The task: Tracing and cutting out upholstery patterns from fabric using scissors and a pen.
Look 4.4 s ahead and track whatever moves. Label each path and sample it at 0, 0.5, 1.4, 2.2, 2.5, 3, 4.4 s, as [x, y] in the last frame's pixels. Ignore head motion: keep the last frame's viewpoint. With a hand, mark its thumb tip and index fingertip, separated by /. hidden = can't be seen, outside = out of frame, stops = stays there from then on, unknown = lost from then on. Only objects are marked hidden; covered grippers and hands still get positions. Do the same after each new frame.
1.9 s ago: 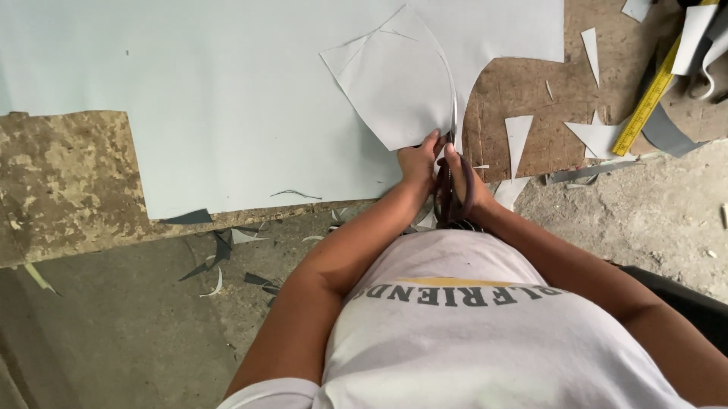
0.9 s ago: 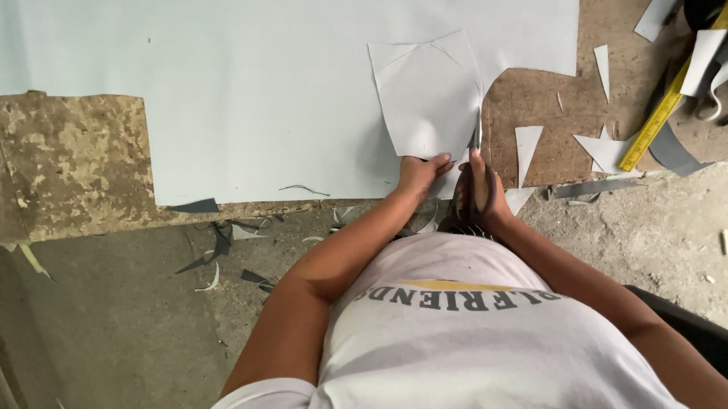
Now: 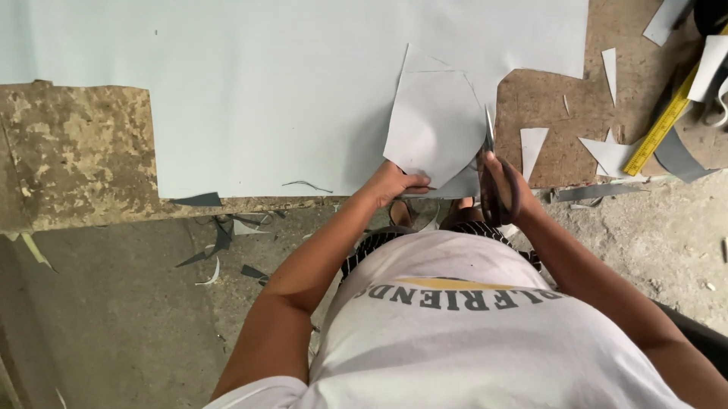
large scissors with dark handles: [494, 170] [497, 178] [487, 179] [480, 174] [478, 169] [479, 166] [522, 108]
white shield-shaped fabric piece: [435, 123] [430, 132] [403, 132] [396, 125] [397, 127] [401, 131] [427, 155]
left hand: [428, 182]/[412, 155] [413, 195]/[402, 163] [360, 172]/[343, 133] [444, 150]/[442, 144] [443, 154]/[442, 148] [448, 159]/[445, 155] [433, 133]/[424, 98]
right hand: [488, 154]/[476, 178] [487, 161]/[486, 188] [476, 168]/[471, 188] [467, 167]/[467, 184] [462, 165]/[470, 176] [460, 156]/[465, 172] [496, 121]/[522, 111]

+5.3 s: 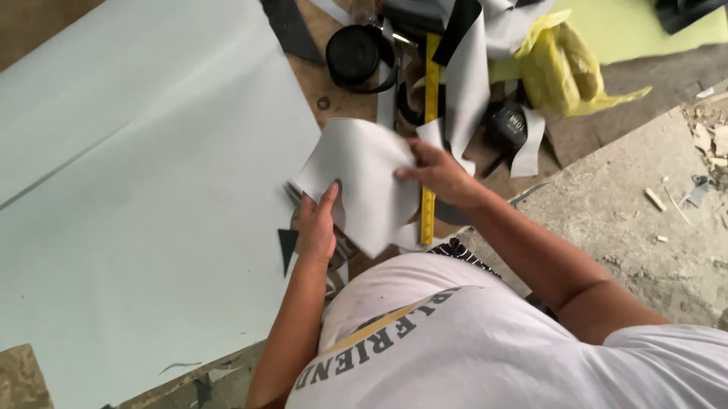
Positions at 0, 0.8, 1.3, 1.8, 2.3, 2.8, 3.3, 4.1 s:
white shield-shaped fabric piece: [362, 184] [474, 48] outside outside outside outside outside hidden
left hand: [335, 181]/[322, 171] [353, 224]/[351, 215] [354, 227]/[351, 219] [341, 219]/[336, 211] [330, 220]/[331, 213] [323, 199]/[323, 190] [327, 205]/[325, 197] [114, 394]/[106, 388]
right hand: [398, 177]/[397, 142] [513, 25]/[516, 15] outside outside outside outside outside [360, 197]/[366, 178]

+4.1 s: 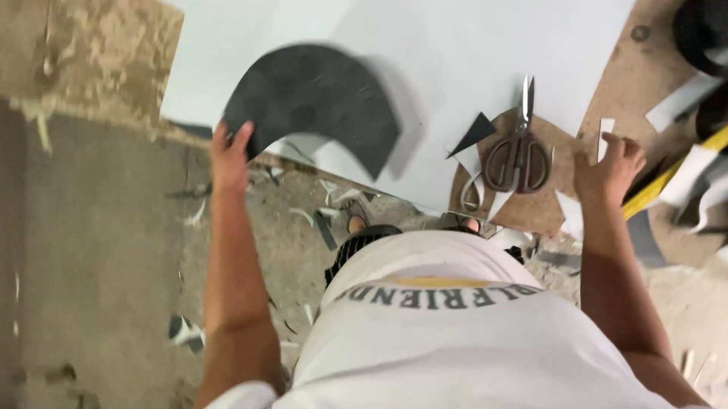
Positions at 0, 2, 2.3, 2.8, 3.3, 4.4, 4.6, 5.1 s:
large scissors with dark handles: [521, 139] [521, 139] [519, 143] [588, 172] hidden hidden hidden hidden
dark crescent-shaped pattern template: [313, 97] [247, 96] [247, 96] [247, 96] [265, 100] [264, 87] [261, 85] [252, 81]
black pen: hidden [657, 118] [554, 141] [466, 156] [393, 169] [309, 130] [305, 132] [295, 130]
left hand: [248, 124]/[238, 114] [380, 193]/[386, 179] [383, 199]/[388, 178] [373, 184]/[382, 165] [182, 84]/[174, 69] [177, 93]/[170, 77] [173, 93]/[168, 78] [167, 92]/[160, 77]
right hand: [574, 150]/[598, 139] [698, 103]/[679, 112] [488, 164]/[528, 149] [583, 166]/[589, 149] [369, 165]/[384, 168] [290, 129]/[299, 128] [288, 126]/[297, 128] [280, 124]/[286, 125]

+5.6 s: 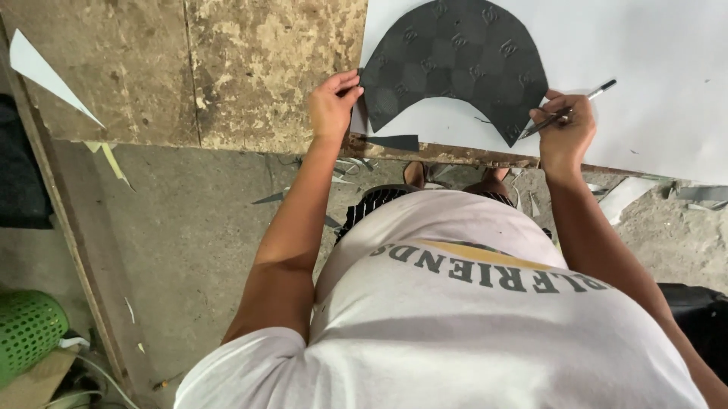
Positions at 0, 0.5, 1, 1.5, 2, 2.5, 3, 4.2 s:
black pen: [565, 110] [562, 98] [559, 99] [559, 100] [569, 102] [550, 96] [519, 81] [507, 131]
left hand: [362, 89]/[356, 70] [363, 90]/[356, 73] [363, 91]/[356, 74] [362, 92]/[361, 76] [376, 115]/[396, 90] [396, 71]/[424, 62] [380, 88]/[435, 55] [383, 75]/[447, 58]
right hand: [535, 114]/[551, 106] [525, 123]/[543, 101] [524, 124]/[539, 102] [523, 123]/[541, 103] [533, 105]/[558, 94] [530, 99]/[517, 100] [524, 113]/[528, 65] [494, 126]/[489, 136]

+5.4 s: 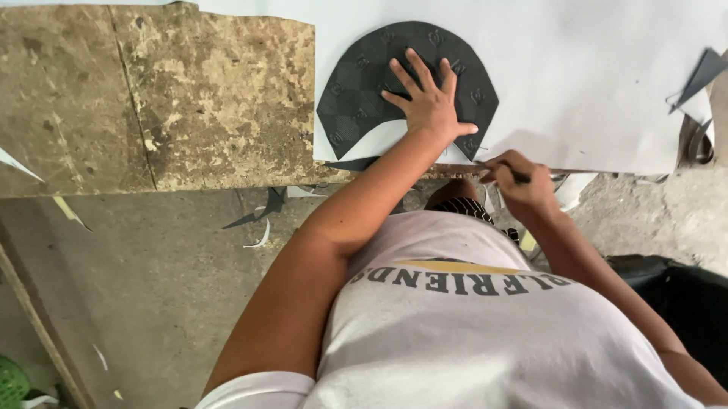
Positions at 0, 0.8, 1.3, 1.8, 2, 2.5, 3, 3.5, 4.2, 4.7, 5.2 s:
dark crescent-shaped pattern template: [404, 73] [404, 73] [404, 73] [404, 73] [423, 74] [592, 101] [607, 106] [633, 132] [610, 120] [598, 117] [605, 118]
black pen: [503, 170] [318, 102] [334, 30] [524, 56] [561, 123] [727, 159] [721, 144] outside [723, 105] outside [715, 116]
dark triangular fabric scrap: [702, 75] [702, 75] [702, 75] [702, 75] [702, 75] [702, 75] [702, 75] [702, 75] [727, 79] outside outside
left hand: [476, 131]/[443, 59] [465, 116]/[419, 57] [479, 126]/[444, 74] [478, 131]/[447, 59] [455, 100]/[422, 56] [612, 57]/[674, 19] [530, 187]/[570, 150] [553, 179]/[577, 163] [539, 149]/[572, 94] [529, 63]/[544, 39] [521, 77]/[544, 52]
right hand: [501, 169]/[486, 171] [317, 118]/[339, 120] [323, 47]/[339, 50] [513, 51]/[515, 70] [551, 119]/[553, 119] [711, 144]/[724, 137] [694, 142]/[712, 140] [721, 121]/outside [691, 113]/[710, 102] [690, 120]/outside [660, 130]/[705, 114]

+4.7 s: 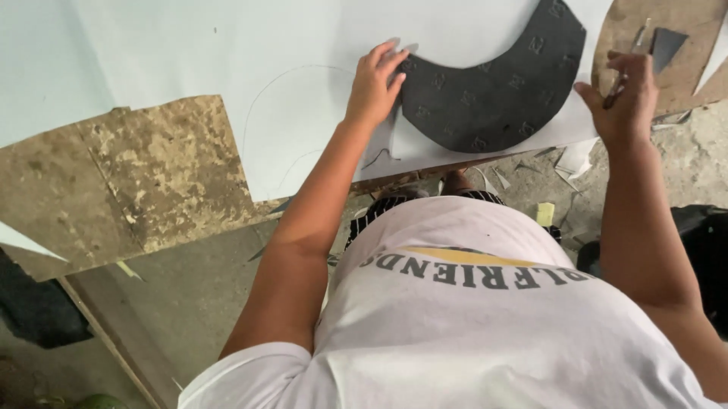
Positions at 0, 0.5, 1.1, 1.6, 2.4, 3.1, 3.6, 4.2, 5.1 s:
black pen: [626, 66] [594, 76] [590, 86] [590, 84] [589, 85] [592, 80] [591, 26] [584, 41] [439, 26]
left hand: [402, 73]/[407, 49] [404, 86]/[413, 60] [402, 84]/[414, 58] [401, 83]/[414, 62] [402, 80]/[413, 55] [493, 142]/[491, 98] [489, 159]/[492, 102] [484, 165]/[491, 101] [488, 151]/[498, 93]
right hand: [578, 84]/[614, 63] [550, 101]/[581, 77] [547, 106]/[579, 84] [548, 108]/[579, 88] [547, 109]/[576, 87] [549, 93]/[578, 74] [558, 43]/[579, 23] [553, 63]/[567, 41] [433, 17]/[423, 34]

